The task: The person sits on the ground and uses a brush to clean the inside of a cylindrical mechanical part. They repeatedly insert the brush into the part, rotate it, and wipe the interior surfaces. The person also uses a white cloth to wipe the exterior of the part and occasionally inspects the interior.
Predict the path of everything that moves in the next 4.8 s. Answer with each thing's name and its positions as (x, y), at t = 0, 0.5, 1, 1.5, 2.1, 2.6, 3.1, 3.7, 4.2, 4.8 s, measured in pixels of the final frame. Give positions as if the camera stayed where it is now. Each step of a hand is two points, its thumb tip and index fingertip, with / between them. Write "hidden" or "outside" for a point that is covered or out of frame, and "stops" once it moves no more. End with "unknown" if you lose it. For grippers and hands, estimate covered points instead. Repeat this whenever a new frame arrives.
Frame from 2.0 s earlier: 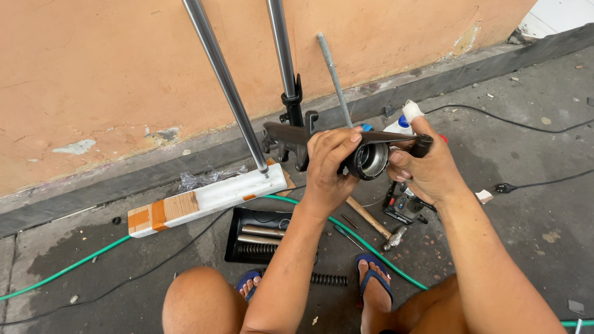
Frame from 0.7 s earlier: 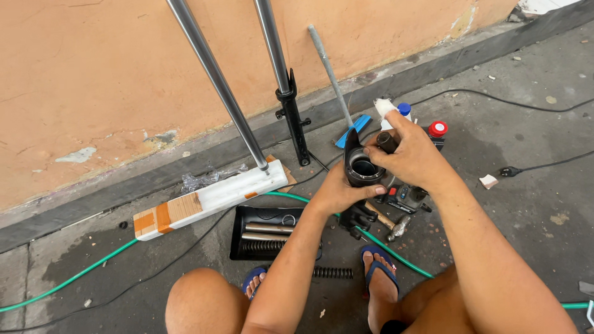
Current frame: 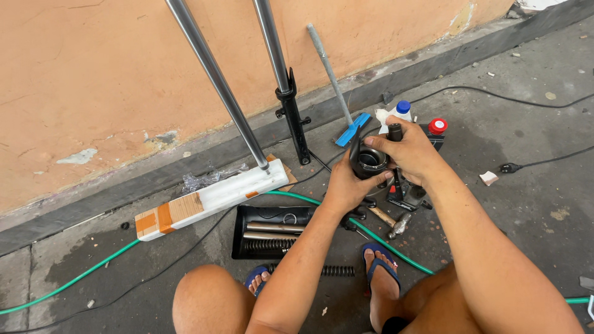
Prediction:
black fork lower leg: (367, 169) (360, 170) (358, 171) (361, 185) (359, 184) (337, 167) (331, 169) (337, 167) (331, 167) (328, 168)
black deep socket: (395, 133) (388, 136) (392, 138) (403, 146) (407, 145) (374, 171) (377, 158) (378, 150) (357, 185) (354, 188)
left hand: (392, 174)/(368, 154) (387, 178)/(368, 158) (384, 179)/(365, 152) (379, 182)/(371, 158) (378, 182)/(371, 161) (351, 166)/(343, 152) (348, 180)/(338, 159) (357, 181)/(342, 155) (345, 180)/(337, 158) (344, 188)/(335, 163)
right hand: (361, 139)/(375, 122) (354, 140)/(370, 136) (363, 146)/(372, 136) (378, 167)/(369, 137) (376, 164)/(382, 144) (360, 187)/(361, 149) (359, 167)/(357, 136) (357, 160)/(360, 135) (357, 195)/(346, 168) (354, 197)/(347, 167)

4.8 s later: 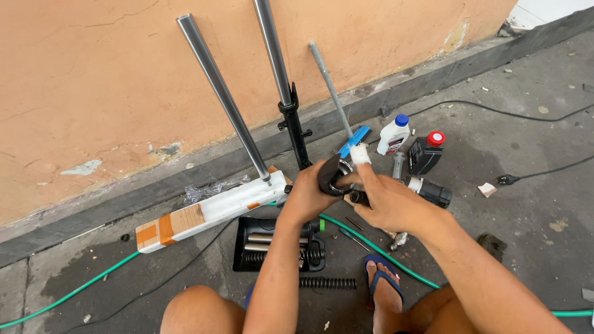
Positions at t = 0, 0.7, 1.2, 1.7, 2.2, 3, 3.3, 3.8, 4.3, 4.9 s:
black fork lower leg: (331, 178) (341, 180) (355, 195) (381, 199) (362, 148) (330, 141) (337, 147) (360, 181) (348, 179) (348, 179)
black deep socket: (358, 198) (374, 188) (416, 177) (449, 173) (396, 138) (398, 120) (421, 120) (397, 127) hidden hidden
thin dark metal punch: hidden hidden hidden hidden hidden (382, 168) (389, 156) (382, 164) (390, 194) (395, 213)
left hand: (347, 198)/(338, 174) (358, 196)/(345, 176) (362, 213)/(355, 177) (390, 200)/(386, 166) (377, 166)/(371, 132) (345, 153)/(343, 126) (354, 160)/(351, 130) (376, 192)/(362, 176) (366, 189)/(346, 165) (366, 183)/(337, 164)
right hand: (358, 207)/(350, 178) (350, 182)/(357, 169) (376, 177)/(396, 133) (411, 183)/(442, 158) (372, 134)/(393, 129) (375, 111)/(393, 110) (425, 88)/(428, 103) (380, 123)/(390, 115) (389, 135)/(388, 143) (407, 229)/(403, 224)

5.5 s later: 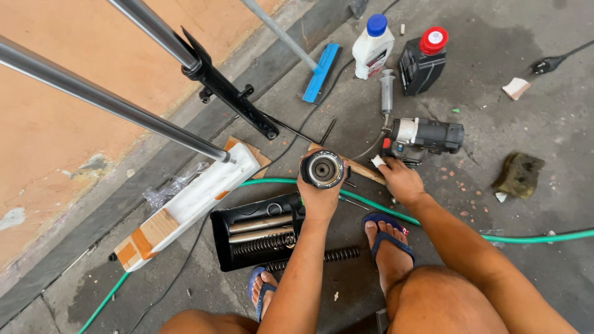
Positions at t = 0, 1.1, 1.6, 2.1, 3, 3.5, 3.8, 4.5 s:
black fork lower leg: (323, 170) (296, 181) (307, 174) (303, 179) (305, 176) (302, 179) (302, 182) (303, 185)
black deep socket: hidden (331, 129) (320, 153) (320, 143) (314, 151) (308, 133) (312, 132) (319, 129)
thin dark metal punch: hidden (322, 158) (298, 142) (309, 142) (311, 143) (307, 148) (313, 150) (319, 154)
left hand: (350, 162)/(326, 151) (330, 178)/(297, 155) (339, 183)/(307, 158) (331, 183)/(286, 153) (317, 162)/(296, 150) (311, 165)/(296, 157) (314, 173)/(300, 162) (311, 173)/(302, 168)
right hand: (386, 172)/(382, 169) (304, 147)/(321, 122) (295, 168)/(307, 135) (296, 162)/(309, 130) (292, 171)/(306, 124) (303, 151)/(325, 123) (315, 150)/(325, 135) (320, 144)/(332, 120)

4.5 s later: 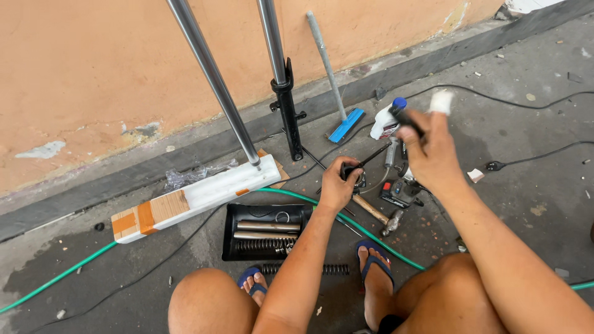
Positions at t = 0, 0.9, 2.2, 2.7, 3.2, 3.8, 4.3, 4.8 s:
black deep socket: (407, 122) (396, 129) (387, 140) (392, 140) (392, 142) (389, 129) (386, 140) (391, 143)
thin dark metal punch: (371, 156) (368, 144) (366, 154) (370, 153) (369, 155) (366, 151) stops
left hand: (360, 169)/(355, 163) (362, 176)/(349, 162) (372, 182)/(356, 155) (345, 162)/(358, 156) (368, 166)/(369, 156) (363, 166)/(364, 157) stops
right hand: (404, 130)/(415, 118) (382, 131)/(390, 115) (368, 149)/(377, 129) (377, 151)/(383, 128) (373, 152)/(382, 136) (386, 135)/(390, 126) (380, 152)/(385, 139) (368, 152)/(388, 135)

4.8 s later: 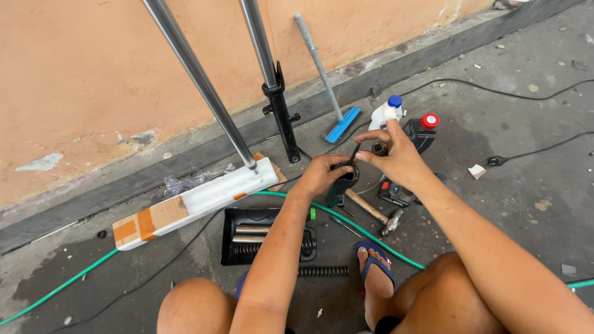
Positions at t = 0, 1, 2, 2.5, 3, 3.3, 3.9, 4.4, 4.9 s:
black fork lower leg: (342, 183) (336, 181) (340, 182) (341, 183) (339, 183) (335, 181) (297, 152) (290, 173) (297, 174)
black deep socket: (379, 148) (388, 167) hidden hidden hidden (351, 207) (346, 230) stops
thin dark metal punch: (354, 154) (378, 187) hidden hidden hidden hidden (367, 247) stops
left hand: (353, 169)/(355, 159) (347, 193)/(336, 165) (351, 195)/(340, 165) (352, 197)/(341, 167) (349, 195)/(339, 166) (346, 191)/(334, 164) (322, 167)/(295, 122) (300, 191)/(278, 151) (302, 187)/(284, 154)
right hand: (357, 157)/(377, 138) (373, 174)/(379, 169) (353, 215)/(354, 207) (355, 216)/(355, 207) (355, 218)/(355, 207) (350, 216)/(352, 202) (292, 194)/(300, 142) (266, 201)/(272, 150) (281, 186)/(285, 140)

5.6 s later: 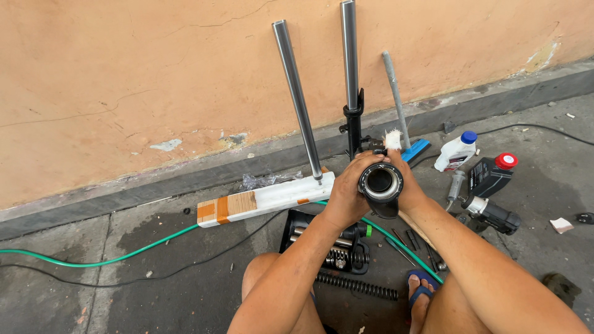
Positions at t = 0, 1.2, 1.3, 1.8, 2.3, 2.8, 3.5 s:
black fork lower leg: (381, 183) (367, 169) (366, 168) (361, 167) stops
left hand: (390, 183)/(383, 158) (393, 185)/(370, 148) (392, 183)/(368, 149) (386, 179)/(365, 145) stops

